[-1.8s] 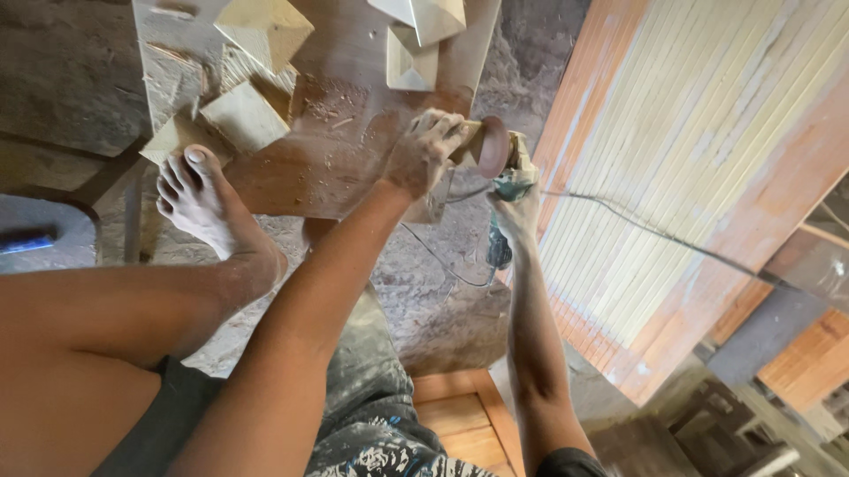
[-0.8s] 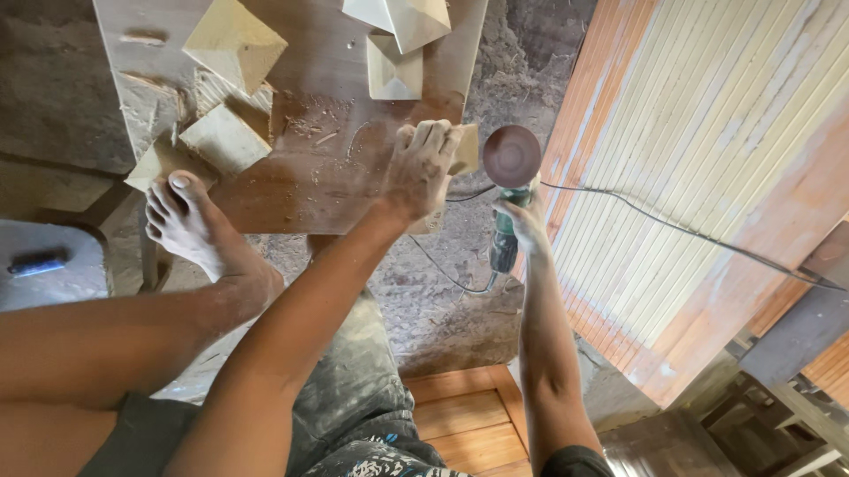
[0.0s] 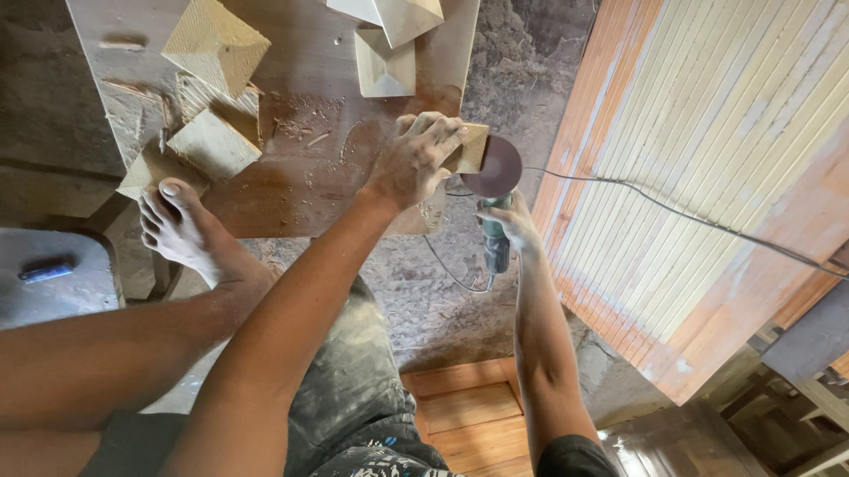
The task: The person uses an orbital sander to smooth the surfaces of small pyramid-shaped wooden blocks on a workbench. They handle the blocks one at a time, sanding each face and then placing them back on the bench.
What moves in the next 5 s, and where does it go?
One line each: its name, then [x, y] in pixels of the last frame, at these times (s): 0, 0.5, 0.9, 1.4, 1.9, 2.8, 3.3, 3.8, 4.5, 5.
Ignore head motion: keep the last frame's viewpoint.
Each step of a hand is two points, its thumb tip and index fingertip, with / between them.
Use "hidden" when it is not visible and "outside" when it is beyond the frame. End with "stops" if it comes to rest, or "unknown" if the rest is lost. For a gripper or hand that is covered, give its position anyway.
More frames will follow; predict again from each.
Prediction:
green corded disc sander: [494, 204] [500, 177] [496, 206] [518, 197] [517, 211] [511, 223] [512, 230] [509, 209] [502, 185] [505, 205]
left hand: [448, 177]/[465, 130] [447, 176]/[466, 130] [448, 175]/[463, 127] [450, 172]/[467, 127] [456, 182]/[471, 136] [459, 178]/[475, 138] [441, 182]/[440, 116] [447, 159]/[461, 124] [445, 178]/[459, 136] [448, 179]/[460, 134]
right hand: [478, 215]/[486, 185] [485, 184]/[496, 154] [481, 219]/[489, 195] [496, 204]/[524, 171] [500, 223]/[535, 190] [493, 235]/[527, 202] [495, 235]/[507, 220] [495, 216]/[503, 195] [483, 196]/[490, 166] [489, 216]/[500, 184]

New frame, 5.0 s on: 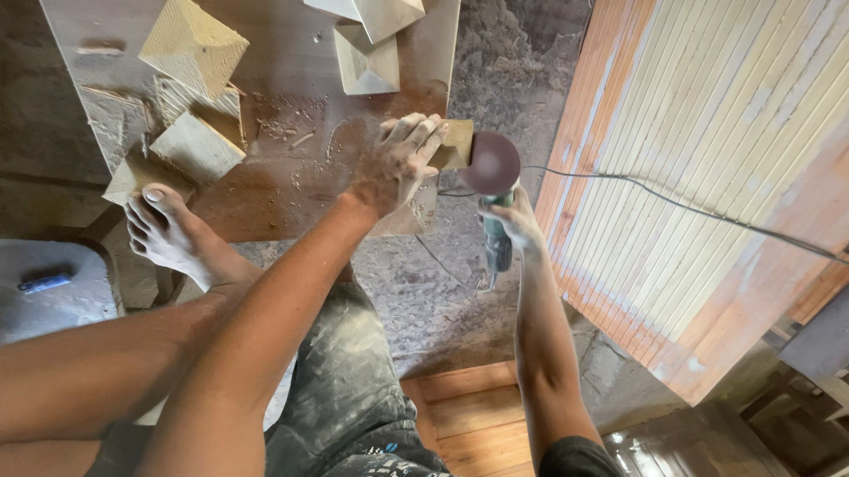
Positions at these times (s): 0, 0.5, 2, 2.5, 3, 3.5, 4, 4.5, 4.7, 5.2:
green corded disc sander: [495, 200] [492, 191] [493, 191] [486, 225] [502, 191] [496, 199] [486, 172] [483, 208] [481, 203] [493, 180]
pyramid-shaped wooden block: [450, 143] [445, 144] [437, 149] [439, 147] [433, 156] [425, 141] [439, 138] stops
left hand: [433, 173]/[442, 126] [430, 170]/[441, 125] [425, 174]/[434, 130] [427, 171]/[435, 133] [420, 155]/[441, 133] [410, 157]/[421, 109] [421, 167]/[435, 114] [424, 167]/[438, 115] [421, 169]/[437, 118] [423, 162]/[437, 117]
right hand: [478, 212]/[490, 179] [475, 205]/[489, 168] [475, 202]/[514, 170] [467, 228]/[506, 195] [483, 196]/[526, 167] [479, 207]/[495, 183] [469, 185]/[478, 155] [466, 220]/[477, 187] [464, 215]/[482, 181] [472, 188]/[503, 151]

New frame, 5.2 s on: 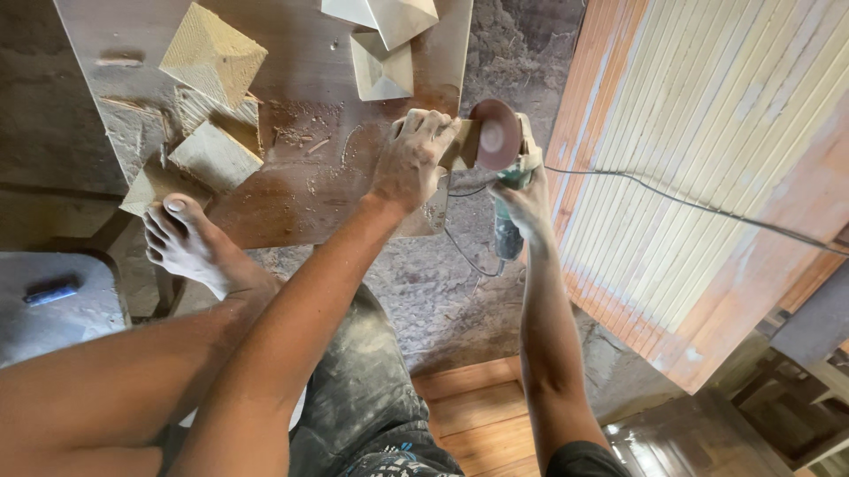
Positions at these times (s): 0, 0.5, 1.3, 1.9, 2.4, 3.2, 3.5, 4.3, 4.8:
green corded disc sander: [508, 178] [497, 209] [496, 186] [496, 188] [496, 187] [498, 189] [499, 188] [497, 188] [531, 220]
left hand: [441, 162]/[457, 117] [436, 164]/[450, 124] [432, 149]/[449, 121] [435, 146]/[449, 118] [434, 153]/[451, 123] [433, 147]/[450, 118] [435, 152]/[448, 121] [435, 154]/[450, 117] [426, 172]/[438, 116]
right hand: [488, 186]/[516, 149] [480, 218]/[511, 181] [478, 194]/[516, 165] [479, 196]/[514, 166] [479, 197]/[515, 165] [480, 199]/[516, 167] [481, 197]/[516, 165] [479, 198]/[515, 168] [519, 217]/[530, 209]

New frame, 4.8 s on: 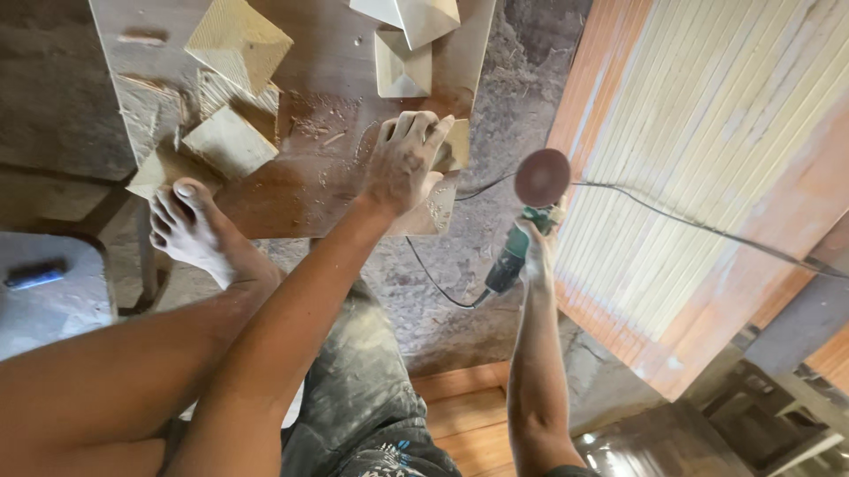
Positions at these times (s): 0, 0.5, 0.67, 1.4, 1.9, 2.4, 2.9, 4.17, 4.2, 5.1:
green corded disc sander: [531, 223] [533, 239] [537, 247] [521, 200] [517, 187] [515, 173] [512, 175] [512, 176] [514, 175] [518, 172]
pyramid-shaped wooden block: [448, 144] [442, 143] [448, 139] [478, 144] [475, 149] [478, 142] [477, 142] stops
left hand: [432, 176]/[445, 122] [402, 153]/[442, 114] [414, 157]/[415, 106] [453, 174]/[474, 110] [451, 173]/[470, 109] [454, 171]/[472, 111] [456, 173]/[475, 113] [453, 166]/[470, 109] [453, 166]/[469, 110] [453, 164]/[461, 123]
right hand: [520, 220]/[530, 211] [543, 231]/[532, 227] [551, 236]/[540, 233] [508, 212]/[539, 193] [501, 192]/[535, 170] [501, 187]/[531, 167] [498, 191]/[531, 169] [498, 189]/[533, 170] stops

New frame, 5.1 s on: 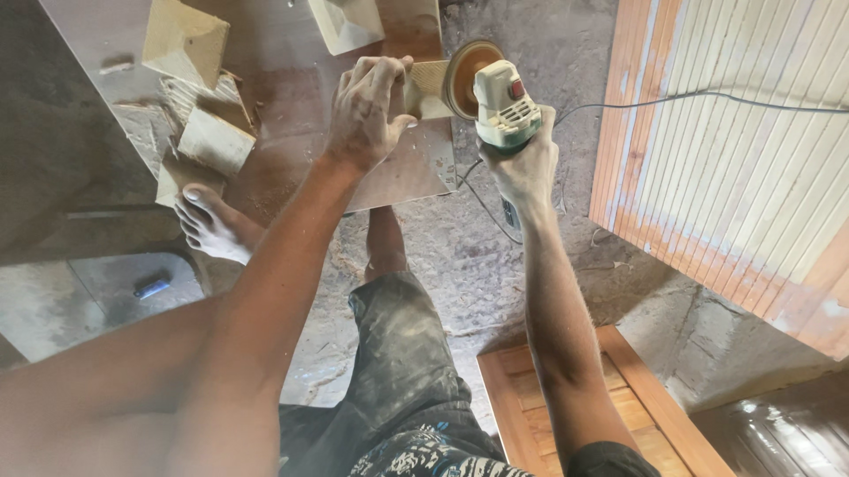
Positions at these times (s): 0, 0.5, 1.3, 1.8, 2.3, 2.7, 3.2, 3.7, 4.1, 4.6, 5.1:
green corded disc sander: [505, 119] [501, 122] [541, 142] [539, 140] [529, 139] [510, 131] [519, 128] [509, 123] [507, 121] [517, 113] [520, 113]
pyramid-shaped wooden block: [427, 90] [427, 90] [421, 83] [442, 100] [449, 95] stops
left hand: [419, 125]/[404, 76] [419, 125]/[405, 69] [437, 123]/[384, 50] [445, 150]/[418, 58] [435, 129]/[435, 49] [434, 125]/[428, 39] [433, 128]/[429, 43] [433, 124]/[429, 41] [432, 125]/[426, 42] stops
right hand: [481, 139]/[522, 113] [481, 138]/[521, 112] [516, 152]/[557, 134] [512, 153]/[554, 132] [507, 150]/[546, 124] [490, 152]/[533, 118] [496, 143]/[538, 117] [490, 142]/[531, 114] [489, 140]/[529, 110] [492, 133]/[534, 107] [495, 130]/[538, 104]

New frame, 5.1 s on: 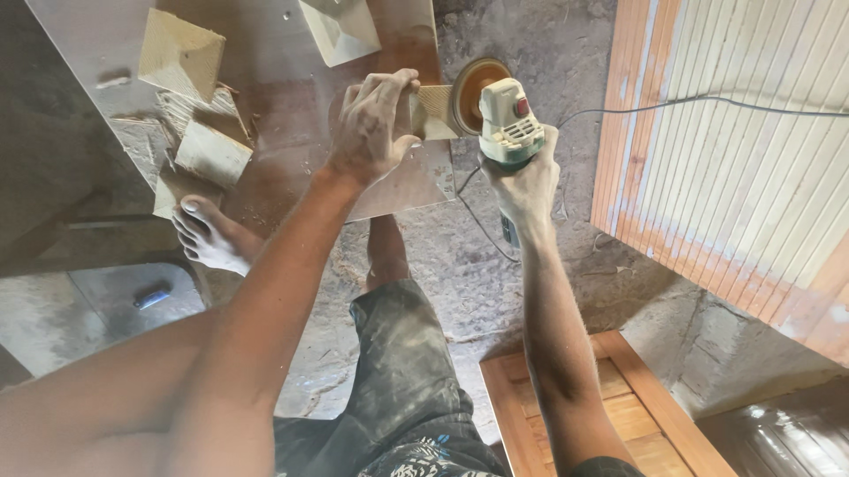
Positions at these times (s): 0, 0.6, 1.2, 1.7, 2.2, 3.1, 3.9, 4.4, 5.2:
green corded disc sander: [508, 135] [497, 140] [499, 141] [509, 131] [496, 146] [529, 150] [515, 141] [503, 147] [501, 141]
left hand: [420, 146]/[413, 71] [421, 146]/[411, 68] [422, 142]/[413, 65] [420, 141]/[413, 67] [421, 141]/[413, 64] [423, 141]/[436, 66] [427, 142]/[436, 56] stops
right hand: [484, 151]/[526, 127] [476, 157]/[518, 129] [479, 155]/[520, 129] [481, 149]/[524, 127] [475, 162]/[518, 133] [504, 161]/[546, 140] [492, 160]/[533, 135] [489, 165]/[528, 131] [488, 157]/[527, 130]

